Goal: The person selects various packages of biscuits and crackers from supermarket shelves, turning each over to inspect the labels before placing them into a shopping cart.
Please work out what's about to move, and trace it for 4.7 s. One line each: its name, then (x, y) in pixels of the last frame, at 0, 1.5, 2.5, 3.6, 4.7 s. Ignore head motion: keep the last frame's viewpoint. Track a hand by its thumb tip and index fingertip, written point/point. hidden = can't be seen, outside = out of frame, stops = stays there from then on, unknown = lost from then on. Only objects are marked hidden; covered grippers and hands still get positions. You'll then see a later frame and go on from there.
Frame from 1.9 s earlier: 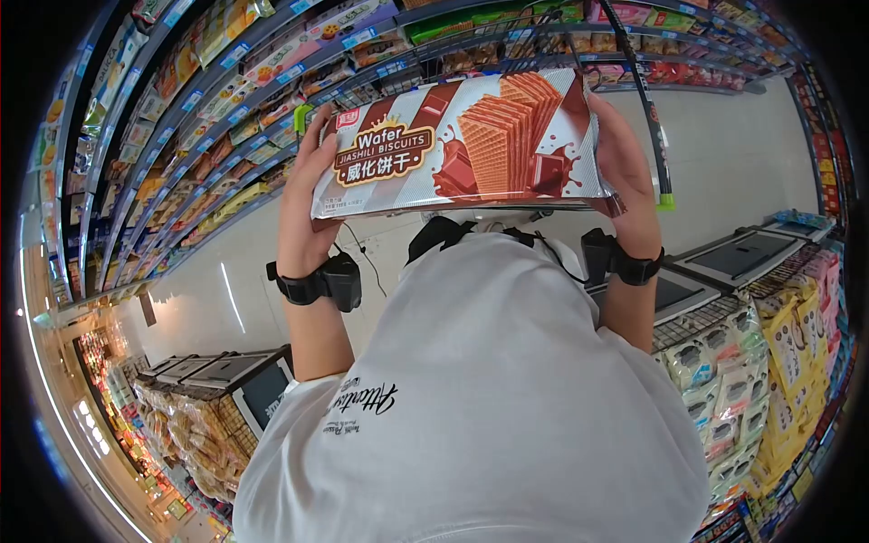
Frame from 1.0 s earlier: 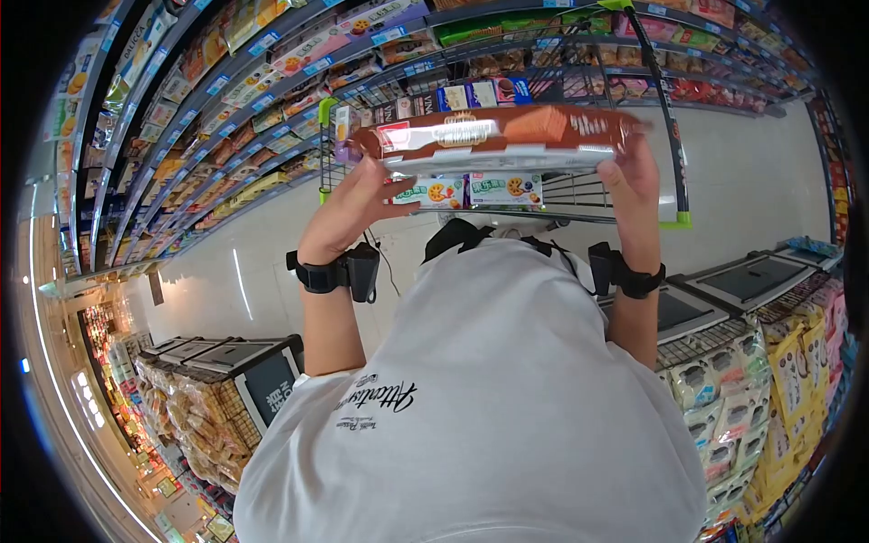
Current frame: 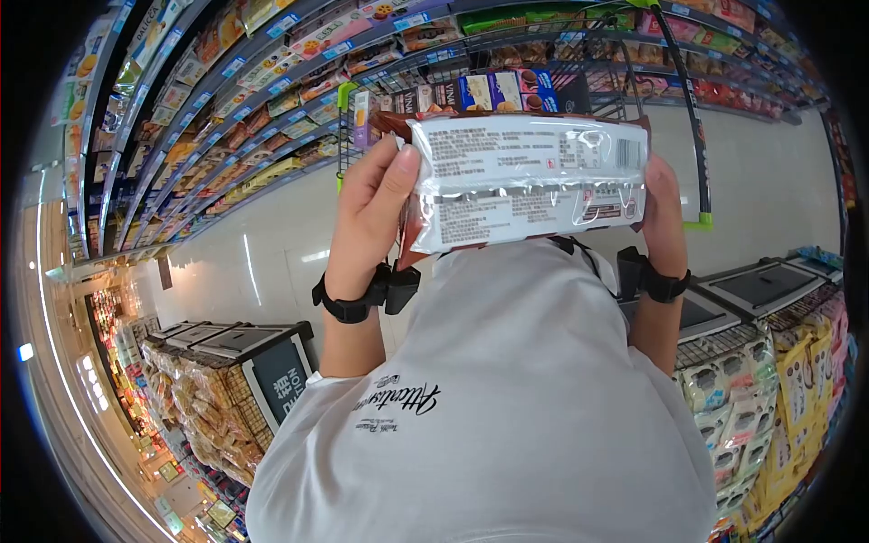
brown and white wafer biscuit pack: (523, 182) (505, 184) (449, 220) (454, 188) (570, 174)
wire shopping cart with green corners: (527, 109) (527, 109) (527, 109) (527, 109) (549, 99)
left hand: (407, 153)/(426, 160) (442, 212)/(439, 149) (394, 208)/(392, 189) (398, 148)/(393, 152) (379, 193)/(375, 197)
right hand: (655, 161)/(626, 144) (682, 146)/(602, 133) (499, 188)/(493, 176) (475, 154)/(481, 151) (614, 213)/(616, 212)

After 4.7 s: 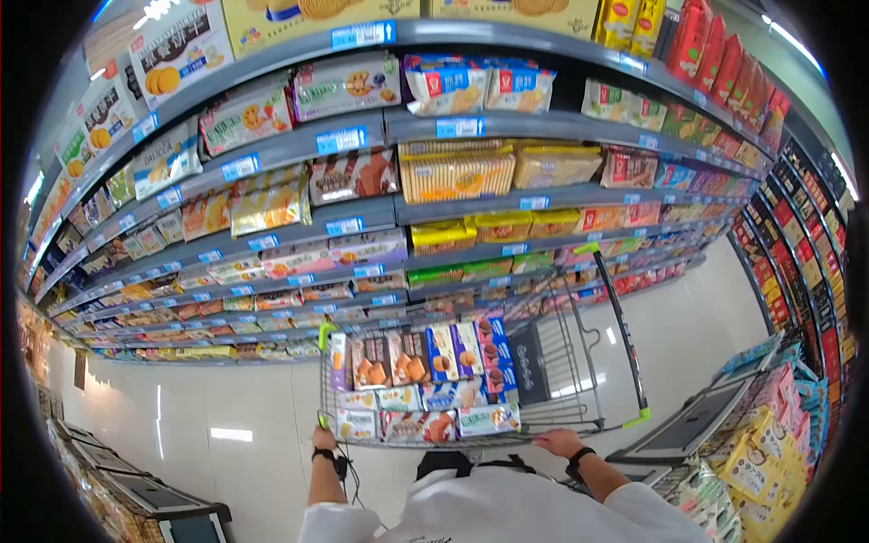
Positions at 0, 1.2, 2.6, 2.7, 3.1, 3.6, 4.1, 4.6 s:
wire shopping cart with green corners: (482, 369) (536, 355) stops
blue and white soda cracker pack: (447, 88) (447, 88) (447, 90) (450, 90) (475, 110) (565, 346) (602, 362) (629, 335)
blue and white soda cracker pack: (520, 88) (520, 88) (528, 92) (530, 92) (609, 136) (645, 318) (664, 355) (687, 342)
left hand: (327, 426)/(322, 428) (415, 427)/(396, 430) (447, 101)/(426, 87) (445, 103)/(429, 80) (473, 127)/(450, 102) (567, 372)/(545, 355) (613, 401)/(582, 384) (641, 366)/(623, 350)
right hand: (534, 444)/(535, 440) (605, 417)/(608, 414) (542, 105)/(540, 85) (540, 108)/(541, 83) (633, 143)/(627, 120) (657, 342)/(665, 311) (686, 347)/(674, 332) (708, 340)/(699, 320)

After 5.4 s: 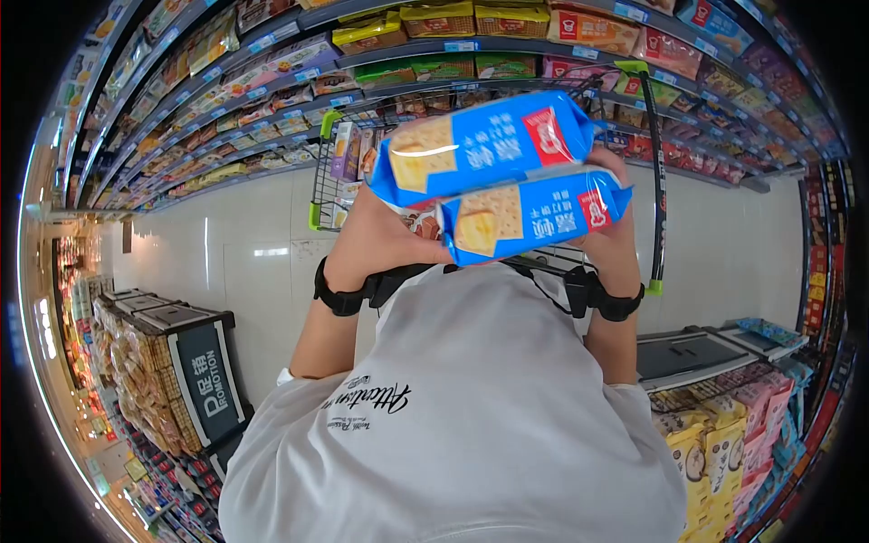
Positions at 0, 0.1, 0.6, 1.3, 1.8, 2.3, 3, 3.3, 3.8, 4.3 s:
blue and white soda cracker pack: (482, 147) (486, 164) (482, 146) (478, 191) (471, 195) (456, 201) (415, 149) (411, 163) (343, 152) (274, 171)
blue and white soda cracker pack: (535, 214) (539, 226) (527, 212) (521, 250) (532, 161) (553, 180) (563, 191) (549, 195) (498, 169) (441, 148)
left hand: (468, 264)/(439, 142) (468, 253)/(437, 131) (467, 243)/(432, 144) (402, 161)/(444, 153) (431, 206)/(426, 137) (424, 216)/(413, 155) (377, 179)/(293, 99) (369, 187)/(336, 127) (310, 179)/(264, 111) (247, 190)/(238, 145)
right hand: (557, 233)/(581, 151) (548, 234)/(577, 157) (544, 236)/(562, 157) (542, 240)/(543, 216) (568, 192)/(566, 129) (585, 188)/(589, 146) (615, 206)/(614, 153) (596, 197)/(588, 154) (519, 185)/(533, 144) (447, 189)/(476, 133)

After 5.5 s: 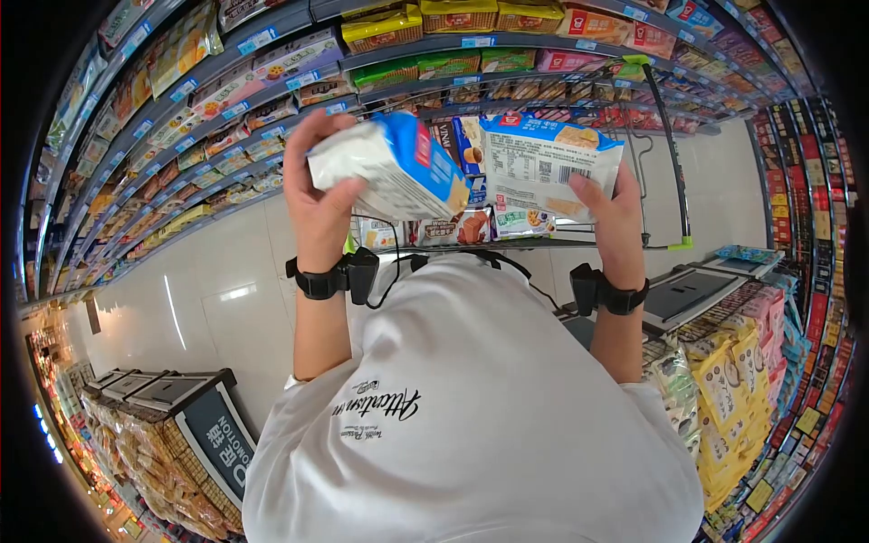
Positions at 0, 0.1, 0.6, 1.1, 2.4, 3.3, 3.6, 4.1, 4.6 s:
blue and white soda cracker pack: (390, 168) (386, 152) (337, 153) (359, 253) (361, 178) (344, 174) (350, 173) (295, 185) (352, 163)
blue and white soda cracker pack: (550, 166) (543, 171) (476, 177) (360, 188) (501, 153) (506, 164) (491, 167) (600, 129) (529, 147)
left hand: (374, 185)/(332, 117) (337, 158)/(311, 109) (285, 141)/(318, 104) (305, 140)/(349, 109) (325, 196)/(331, 150) (319, 198)/(284, 146) (308, 191)/(304, 145) (302, 187)/(329, 162) (328, 166)/(329, 165)
right hand: (574, 178)/(579, 149) (574, 175)/(573, 149) (509, 178)/(509, 144) (437, 228)/(406, 220) (540, 153)/(533, 132) (538, 160)/(540, 142) (530, 163)/(527, 143) (584, 147)/(533, 128) (563, 152)/(552, 141)

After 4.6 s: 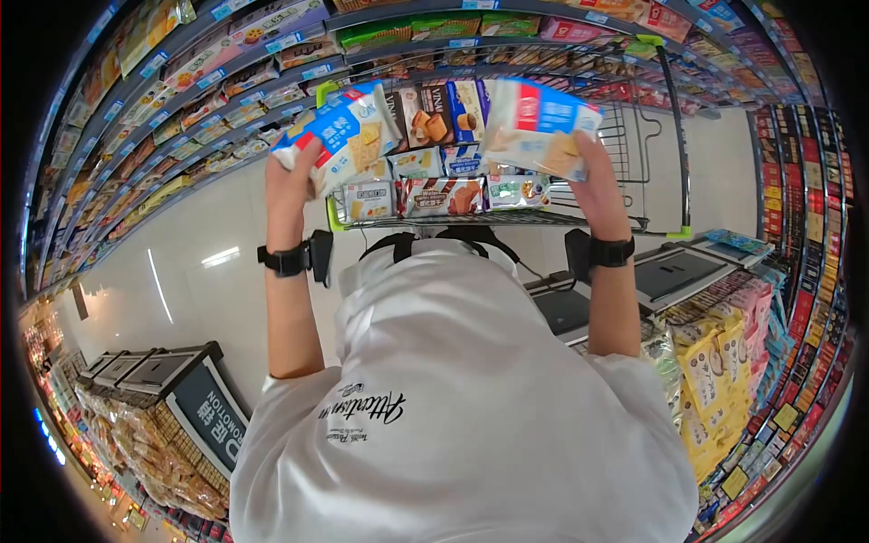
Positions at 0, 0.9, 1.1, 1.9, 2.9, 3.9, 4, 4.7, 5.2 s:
blue and white soda cracker pack: (337, 137) (380, 166) stops
blue and white soda cracker pack: (540, 129) (432, 161) stops
clear and yellow milk biscuit pack: hidden hidden hidden outside outside outside outside outside (581, 52)
left hand: (309, 143)/(310, 140) (374, 157)/(355, 161) (372, 158)/(352, 162) (373, 147)/(357, 154) (359, 215)/(327, 210) outside outside outside (478, 71)/(434, 27)
right hand: (578, 138)/(565, 122) (443, 155)/(456, 157) (440, 156)/(453, 159) (506, 174)/(500, 171) (583, 194)/(579, 193) outside outside outside (690, 85)/(673, 59)

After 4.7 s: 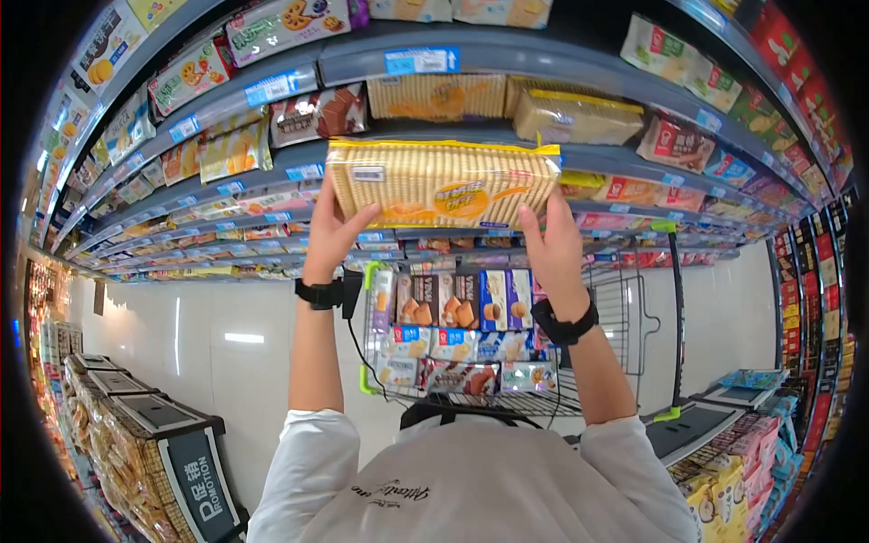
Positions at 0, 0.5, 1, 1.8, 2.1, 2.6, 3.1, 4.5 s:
clear and yellow milk biscuit pack: (444, 185) (565, 338) (582, 400) (553, 403) (554, 420) (565, 422) (566, 418) (585, 395)
left hand: (373, 206)/(353, 164) (470, 397)/(455, 331) (552, 469)/(549, 408) (541, 467)/(533, 413) (528, 484)/(520, 429) (539, 482)/(527, 429) (547, 463)/(539, 416) (607, 424)/(591, 395)
right hand: (524, 210)/(540, 190) (656, 348)/(652, 316) (667, 416)/(675, 370) (640, 422)/(658, 367) (629, 452)/(663, 378) (635, 452)/(666, 385) (665, 404)/(653, 379) (608, 432)/(617, 361)

